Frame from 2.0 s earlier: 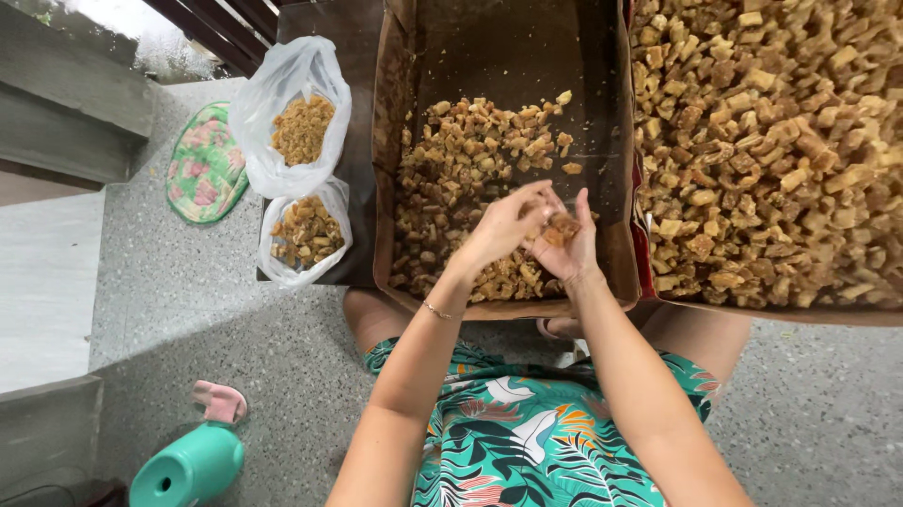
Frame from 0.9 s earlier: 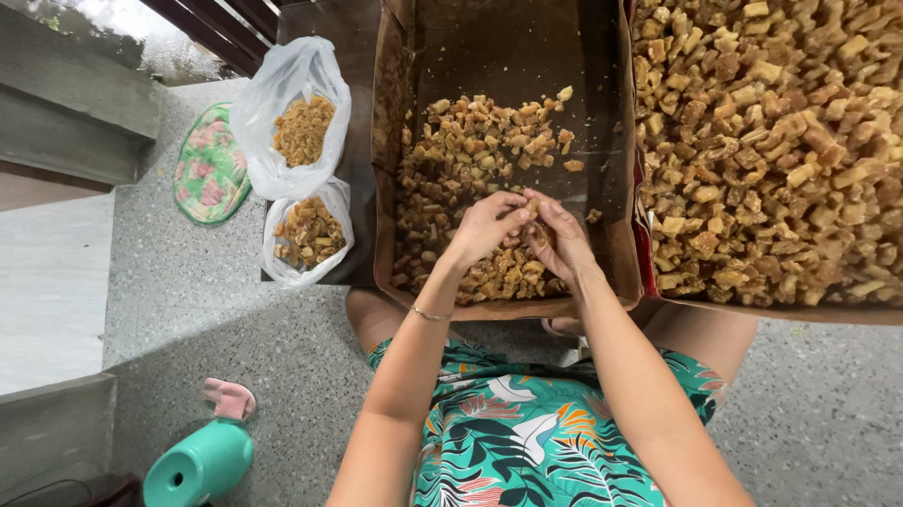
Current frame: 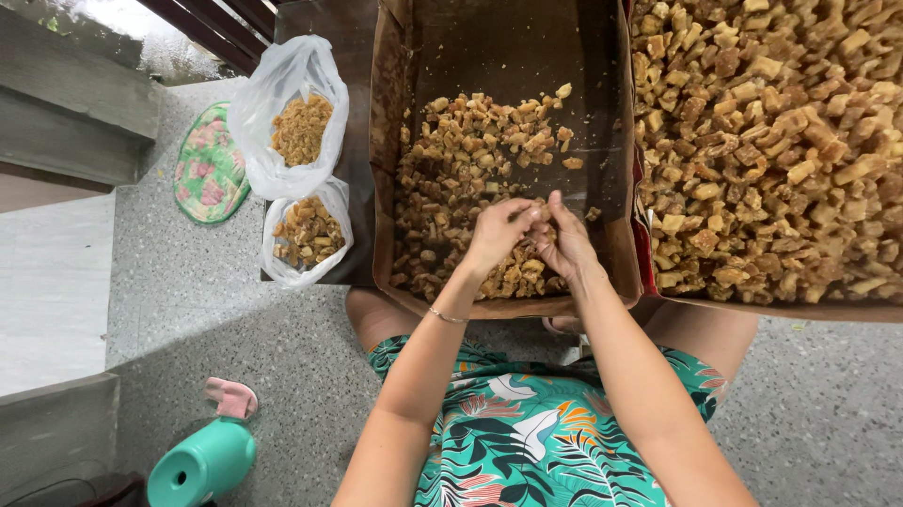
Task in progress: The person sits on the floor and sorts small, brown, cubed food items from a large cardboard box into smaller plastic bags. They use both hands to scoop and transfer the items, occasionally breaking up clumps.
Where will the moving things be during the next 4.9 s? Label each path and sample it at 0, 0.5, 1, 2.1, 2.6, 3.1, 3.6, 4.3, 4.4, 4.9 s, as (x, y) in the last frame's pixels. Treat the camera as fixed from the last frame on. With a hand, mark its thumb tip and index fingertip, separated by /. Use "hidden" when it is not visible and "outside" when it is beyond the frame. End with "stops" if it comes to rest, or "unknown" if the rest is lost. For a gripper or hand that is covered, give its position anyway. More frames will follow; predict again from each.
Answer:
handful of brown food cubes: (546, 223) (545, 222) (571, 219) (551, 218) (551, 221) (545, 221) (540, 220) (543, 218) (551, 215) (535, 224)
left hand: (534, 213)/(539, 208) (519, 207)/(513, 183) (519, 283)/(525, 259) (472, 256)/(442, 222) (470, 285)/(473, 254) (482, 197)/(502, 201) (518, 174)/(533, 167) (523, 200)/(530, 194) (542, 224)/(540, 208) (525, 208)/(530, 187)
right hand: (560, 195)/(540, 206) (588, 186)/(536, 181) (590, 188)/(576, 189) (575, 189)/(553, 180) (556, 200)/(553, 182) (577, 184)/(536, 178) (572, 186)/(529, 184) (576, 186)/(535, 184) (572, 186)/(531, 183) (556, 192)/(527, 198)

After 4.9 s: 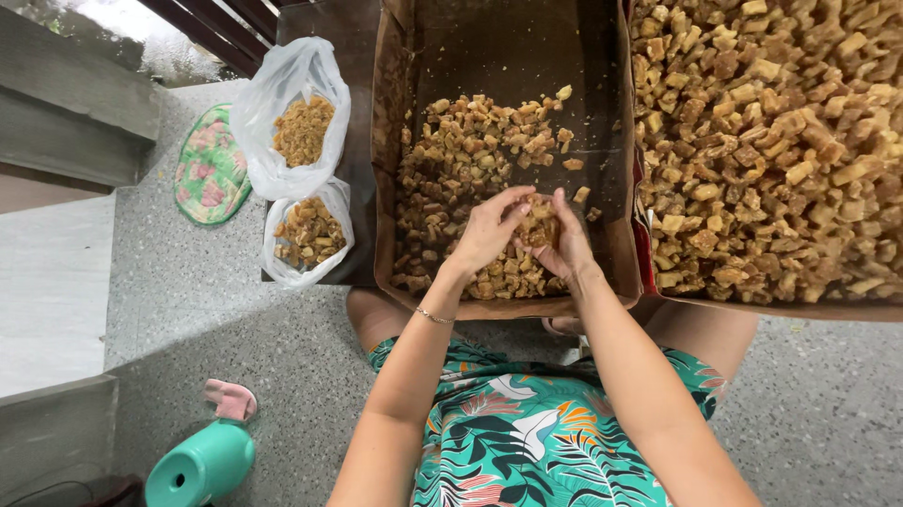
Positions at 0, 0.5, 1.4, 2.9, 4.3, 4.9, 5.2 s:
handful of brown food cubes: (538, 223) (543, 220) (702, 179) hidden hidden hidden hidden
left hand: (527, 206)/(532, 186) (523, 197)/(524, 176) (429, 202)/(412, 178) (535, 192)/(535, 170) (514, 201)/(521, 199) (539, 291)/(538, 259) (474, 271)/(480, 254)
right hand: (559, 190)/(529, 197) (557, 192)/(536, 193) (715, 148)/(723, 158) (575, 187)/(531, 185) (539, 202)/(527, 204) (582, 187)/(565, 185) (580, 188)/(564, 187)

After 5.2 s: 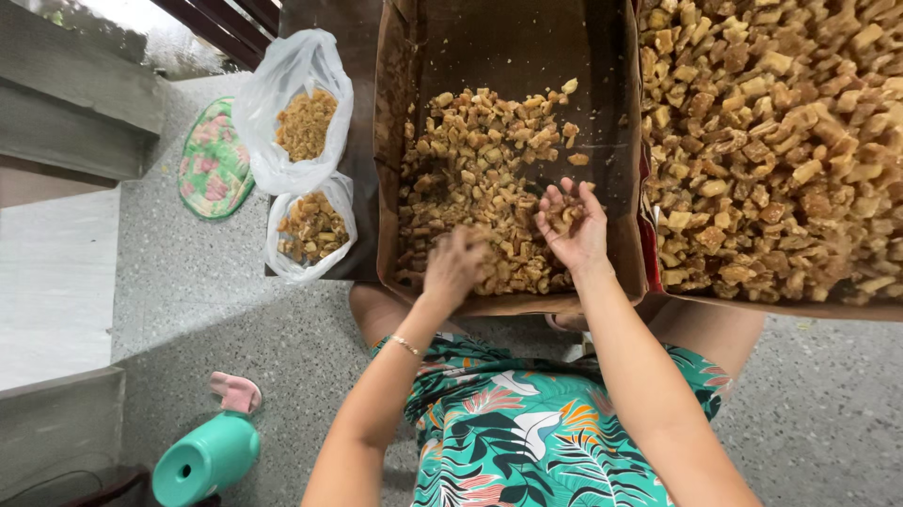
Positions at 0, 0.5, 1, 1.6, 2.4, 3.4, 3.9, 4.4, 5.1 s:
handful of brown food cubes: (566, 214) (552, 216) (557, 218) (558, 214) (557, 215) (555, 213) (557, 214) (625, 177) hidden
left hand: (477, 267)/(482, 250) (519, 211)/(520, 194) (541, 179)/(554, 165) (456, 283)/(445, 248) (535, 185)/(542, 191) (513, 199)/(520, 183) (489, 170)/(508, 171) (467, 212)/(478, 198) (511, 208)/(512, 181)
right hand: (585, 184)/(569, 183) (592, 181)/(550, 175) (584, 183)/(547, 178) (585, 183)/(548, 171) (591, 180)/(546, 172) (581, 186)/(552, 174) (587, 182)/(552, 174) (666, 140)/(639, 147) (612, 137)/(597, 140)

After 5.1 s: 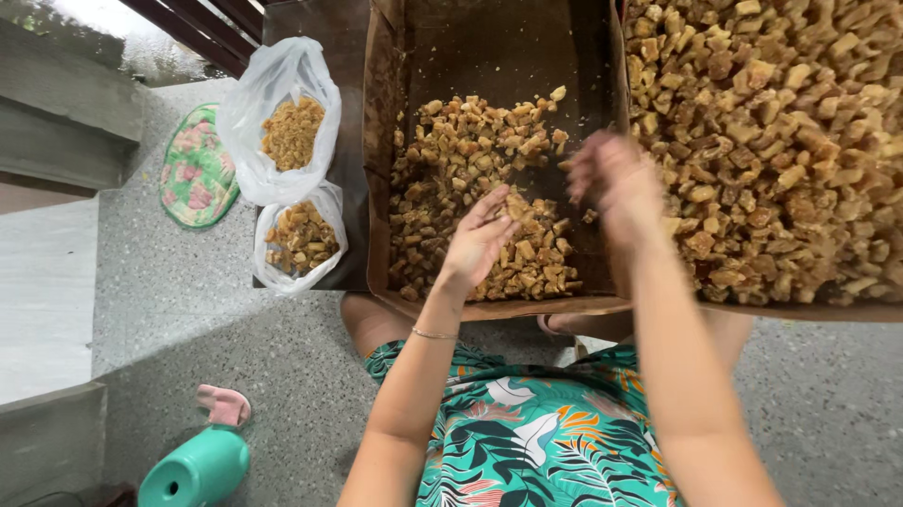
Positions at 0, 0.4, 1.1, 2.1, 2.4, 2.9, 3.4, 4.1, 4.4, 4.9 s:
handful of brown food cubes: (506, 211) (522, 218) (517, 219) (510, 228) (517, 231) (528, 230) (547, 220) (571, 220) (569, 217) (577, 215)
left hand: (508, 216)/(508, 188) (508, 220)/(514, 206) (510, 198)/(520, 209) (500, 208)/(513, 224) (506, 208)/(524, 237) (518, 217)/(526, 219) (475, 201)/(471, 199) (499, 267)/(497, 240) (466, 237)/(475, 237) (512, 196)/(525, 176)
right hand: (608, 146)/(594, 148) (532, 214)/(521, 205) (529, 226)/(526, 205) (531, 221)/(520, 205) (532, 217)/(519, 205) (535, 217)/(525, 201) (559, 208)/(546, 193) (592, 188)/(572, 189) stops

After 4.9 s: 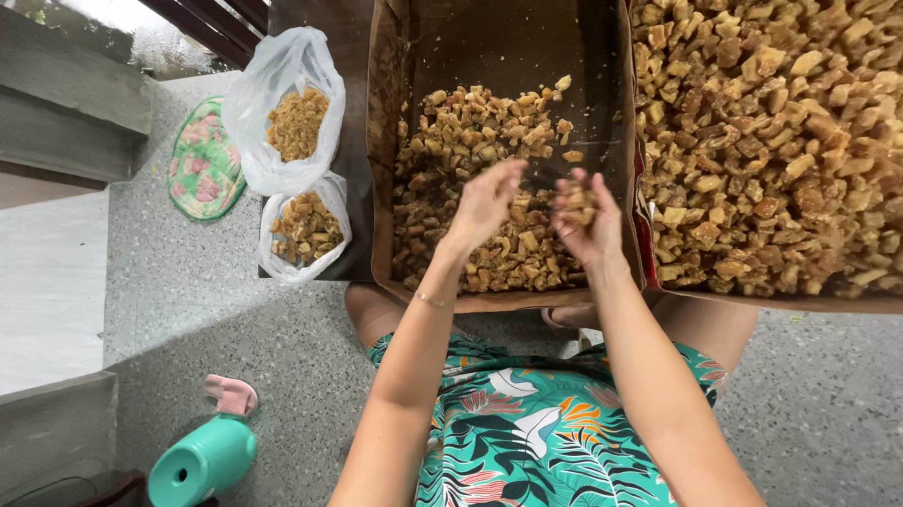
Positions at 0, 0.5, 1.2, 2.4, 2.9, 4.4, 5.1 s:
handful of brown food cubes: (578, 206) (590, 205) (557, 218) (573, 208) (571, 213) hidden hidden
left hand: (512, 187)/(526, 167) (514, 215)/(528, 209) (539, 231)/(557, 184) (524, 224)/(526, 219) (570, 191)/(576, 170) (543, 223)/(551, 197) (495, 200)/(512, 201)
right hand: (597, 174)/(574, 176) (611, 173)/(595, 174) (568, 181)/(539, 183) (612, 174)/(576, 161) (608, 174)/(562, 171) (600, 191)/(588, 165) (565, 243)/(562, 212)

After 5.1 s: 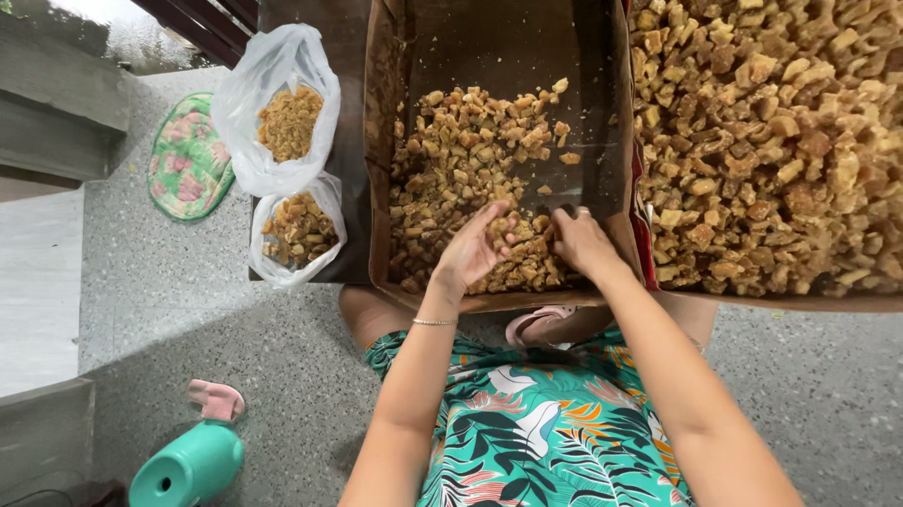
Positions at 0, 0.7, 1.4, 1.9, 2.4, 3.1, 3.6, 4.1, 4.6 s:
handful of brown food cubes: hidden (549, 211) (558, 222) (535, 224) (533, 227) (560, 218) (589, 204) hidden hidden
left hand: (494, 205)/(511, 205) (506, 201)/(521, 208) (505, 221)/(506, 182) (508, 205)/(507, 192) (513, 209)/(520, 204) (532, 203)/(543, 190) (484, 244)/(463, 221) (485, 245)/(482, 224) (454, 159)/(441, 133)
right hand: (562, 247)/(559, 217) (572, 184)/(551, 184) (588, 184)/(544, 177) (547, 205)/(531, 202) (537, 213)/(530, 210) (581, 190)/(555, 183) (602, 171)/(589, 183) (768, 110)/(799, 79) (534, 167)/(544, 131)

